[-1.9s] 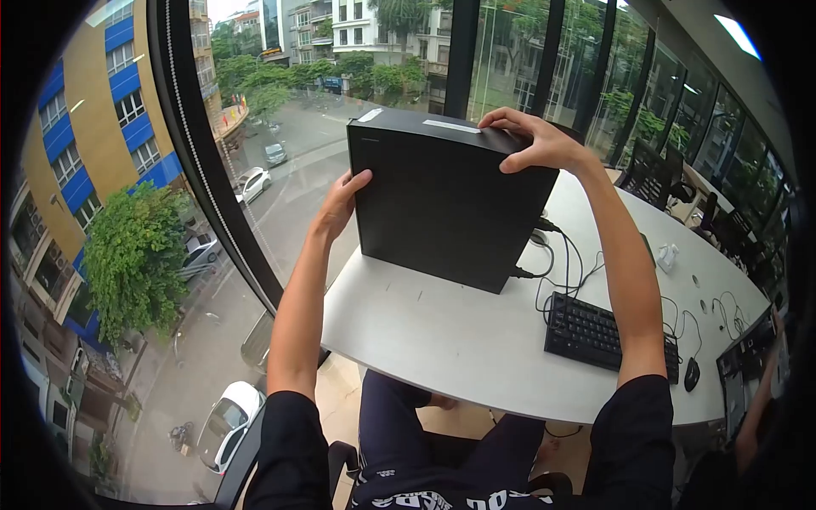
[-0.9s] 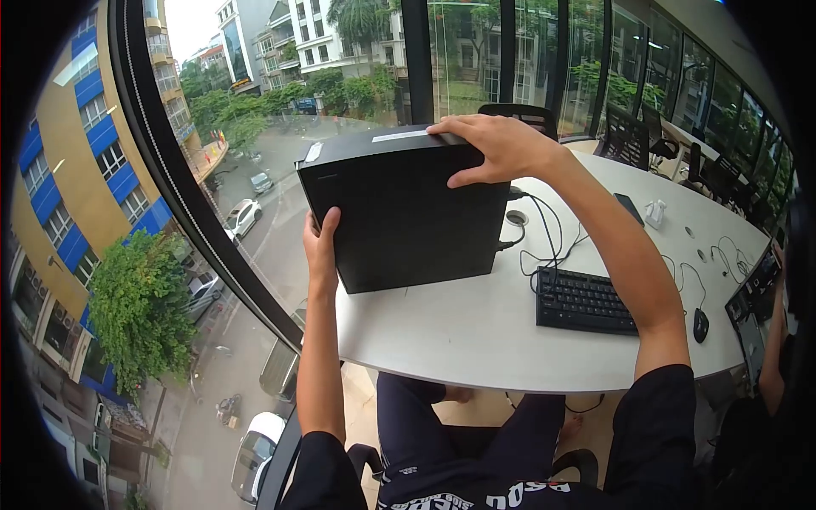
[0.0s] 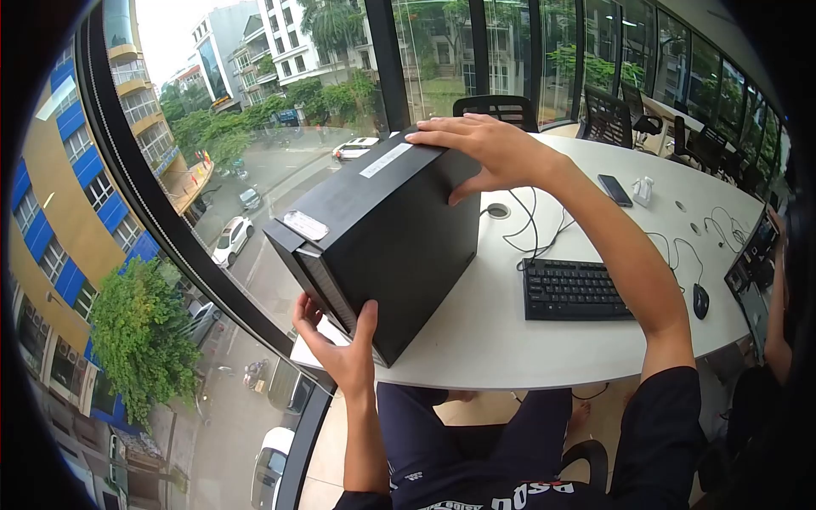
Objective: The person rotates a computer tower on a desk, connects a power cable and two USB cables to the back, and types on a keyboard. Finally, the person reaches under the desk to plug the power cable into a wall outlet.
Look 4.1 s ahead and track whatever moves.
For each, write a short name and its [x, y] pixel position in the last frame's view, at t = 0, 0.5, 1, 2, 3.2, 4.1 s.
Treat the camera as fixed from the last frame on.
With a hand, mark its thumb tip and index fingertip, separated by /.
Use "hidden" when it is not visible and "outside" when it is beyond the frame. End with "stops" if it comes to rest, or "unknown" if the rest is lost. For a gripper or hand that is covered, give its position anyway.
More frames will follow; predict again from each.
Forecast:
black computer tower: [380, 242] [392, 236] [404, 218] [425, 181] stops
black keyboard: [587, 291] [587, 291] [587, 291] [603, 293] [563, 276] [563, 276]
left hand: [367, 303]/[306, 291] [388, 349]/[343, 312] [439, 311]/[387, 293] [446, 265]/[425, 244] [534, 285]/[531, 266] [534, 287]/[535, 271]
right hand: [454, 200]/[414, 135] [422, 390]/[450, 300] [421, 346]/[459, 272] [567, 328]/[583, 286] [536, 296]/[542, 266] [533, 298]/[553, 253]

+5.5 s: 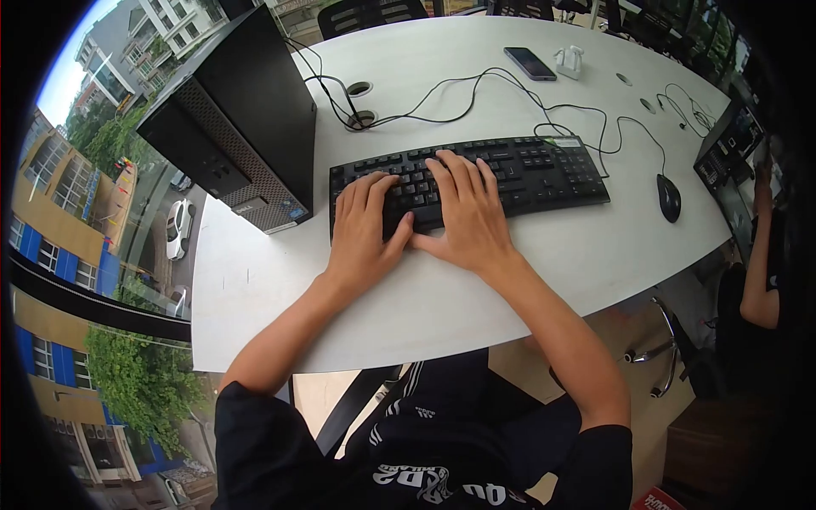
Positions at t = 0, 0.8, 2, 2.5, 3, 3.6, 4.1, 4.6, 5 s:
left hand: [405, 215]/[394, 178] [387, 210]/[374, 178] [390, 213]/[377, 181] [401, 220]/[392, 188] [400, 218]/[388, 194] [396, 218]/[383, 187] [392, 212]/[374, 182] [394, 216]/[382, 183] [393, 216]/[381, 184]
right hand: [411, 230]/[431, 163] [410, 236]/[427, 169] [408, 233]/[427, 180] [411, 234]/[426, 179] [417, 229]/[423, 178] [415, 230]/[428, 177] [410, 231]/[428, 167] [410, 233]/[425, 167] [412, 232]/[422, 178]

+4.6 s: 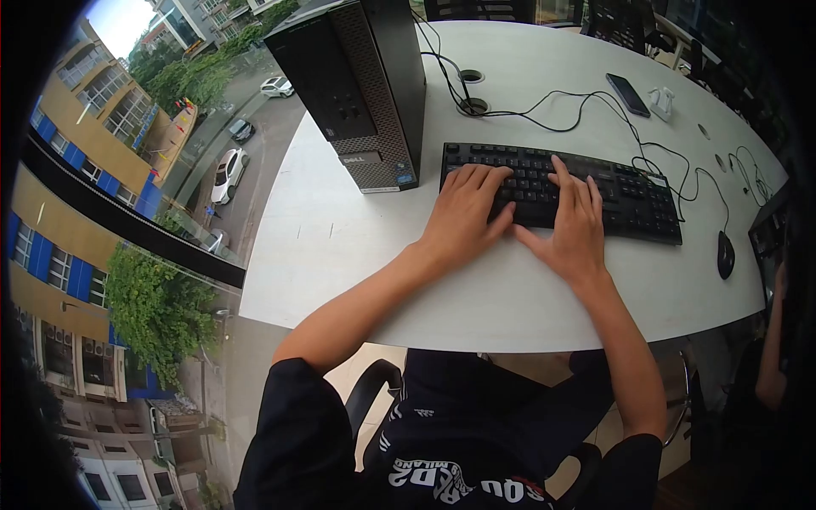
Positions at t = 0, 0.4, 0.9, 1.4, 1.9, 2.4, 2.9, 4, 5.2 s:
left hand: [510, 206]/[506, 173] [508, 206]/[504, 173] [515, 211]/[516, 182] [538, 224]/[539, 171] [495, 193]/[487, 149] [496, 192]/[489, 146] [497, 195]/[489, 147] [494, 190]/[485, 143] [514, 209]/[509, 162]
right hand: [516, 227]/[548, 169] [518, 227]/[541, 178] [519, 228]/[554, 171] [530, 222]/[581, 151] [559, 200]/[612, 146] [593, 193]/[631, 148] [631, 194]/[653, 155] [596, 194]/[613, 154] [574, 192]/[587, 168]

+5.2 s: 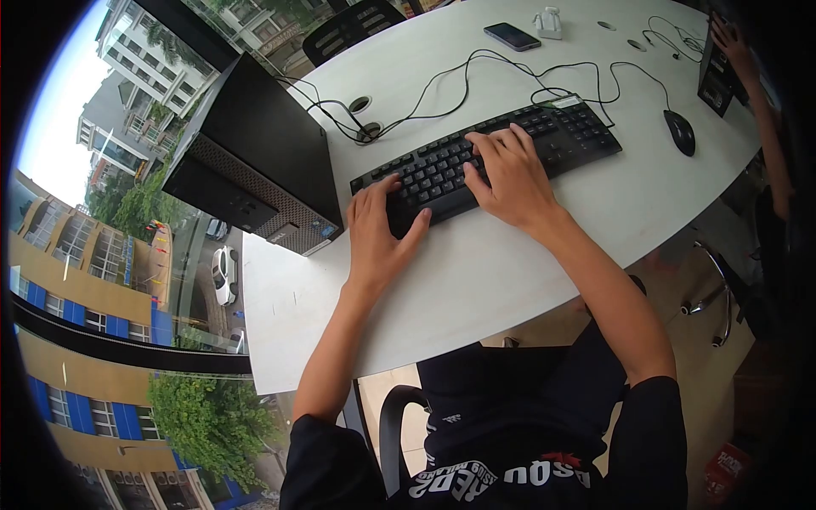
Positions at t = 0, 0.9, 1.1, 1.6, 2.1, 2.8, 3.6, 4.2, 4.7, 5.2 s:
left hand: [420, 213]/[394, 176] [433, 218]/[409, 177] [435, 215]/[410, 174] [440, 220]/[419, 171] [443, 217]/[412, 162] [402, 209]/[376, 169] [361, 217]/[363, 164] [370, 218]/[375, 171] [387, 219]/[390, 169] [372, 215]/[376, 170]
right hand: [470, 166]/[472, 137] [448, 194]/[448, 157] [444, 197]/[445, 154] [440, 210]/[440, 168] [498, 155]/[479, 116] [509, 149]/[486, 119] [523, 141]/[496, 113] [506, 153]/[481, 125] [509, 147]/[483, 119] [527, 136]/[507, 104]

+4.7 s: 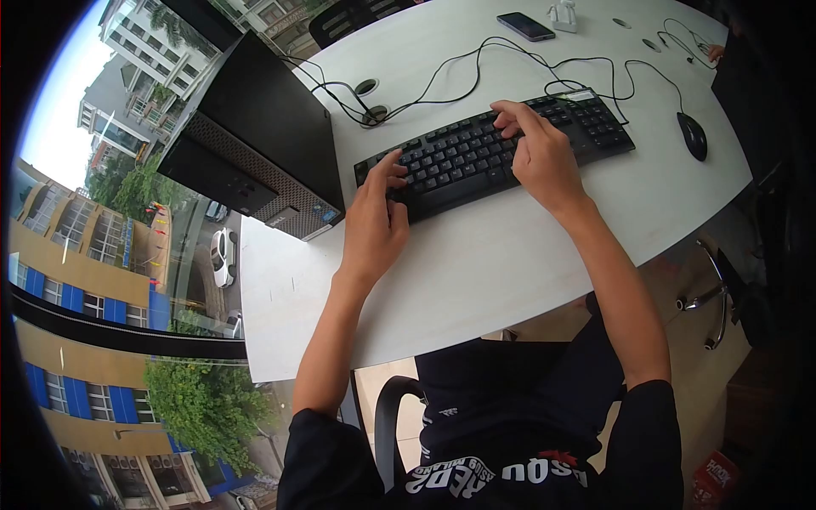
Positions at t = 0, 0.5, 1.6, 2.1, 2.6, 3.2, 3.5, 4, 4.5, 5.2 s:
black power cable with plug: hidden hidden hidden hidden hidden [664, 328] [664, 328] [664, 328] [585, 257] [597, 254]
left hand: [392, 205]/[397, 153] [377, 201]/[382, 153] [385, 202]/[390, 158] [414, 198]/[403, 161] [443, 198]/[422, 157] [450, 197]/[439, 169] [454, 199]/[437, 165] [446, 198]/[426, 166] [491, 277]/[481, 249] [494, 274]/[480, 248]
right hand: [522, 137]/[497, 107] [541, 127]/[522, 93] [518, 142]/[494, 113] [501, 153]/[484, 134] [448, 190]/[450, 155] [447, 189]/[455, 162] [512, 219]/[519, 203] [559, 310]/[556, 308] [540, 298]/[549, 287] [528, 256]/[531, 252]

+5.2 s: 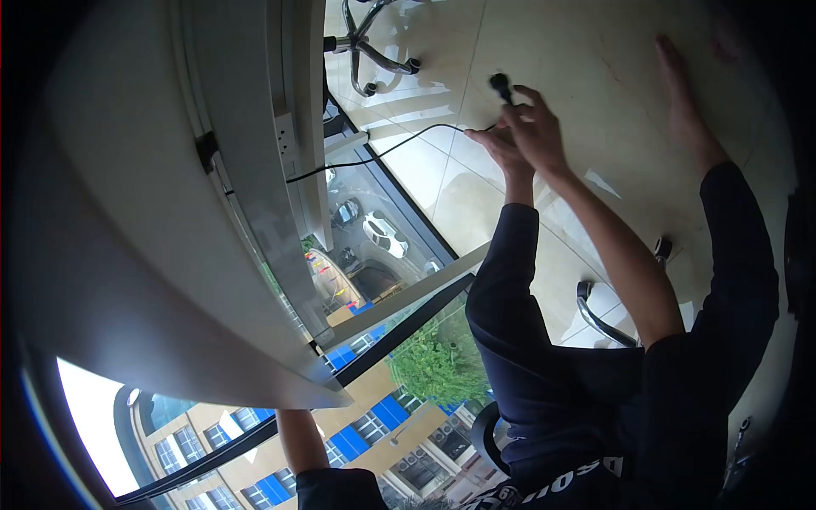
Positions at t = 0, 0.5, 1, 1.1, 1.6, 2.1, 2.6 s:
black power cable with plug: [440, 125] [465, 113] [472, 109] [473, 108] [484, 154] [481, 103] [481, 133]
left hand: [511, 140]/[468, 127] [233, 279]/[217, 260] [230, 280]/[215, 256] [228, 284]/[214, 262] [255, 308]/[234, 286] [243, 292]/[225, 269] [242, 288]/[223, 264]
right hand: [506, 104]/[513, 88] [304, 159]/[317, 157] [321, 156]/[331, 151] [325, 165]/[333, 159] [320, 167]/[319, 166] [305, 157]/[303, 157] [296, 167]/[296, 166]

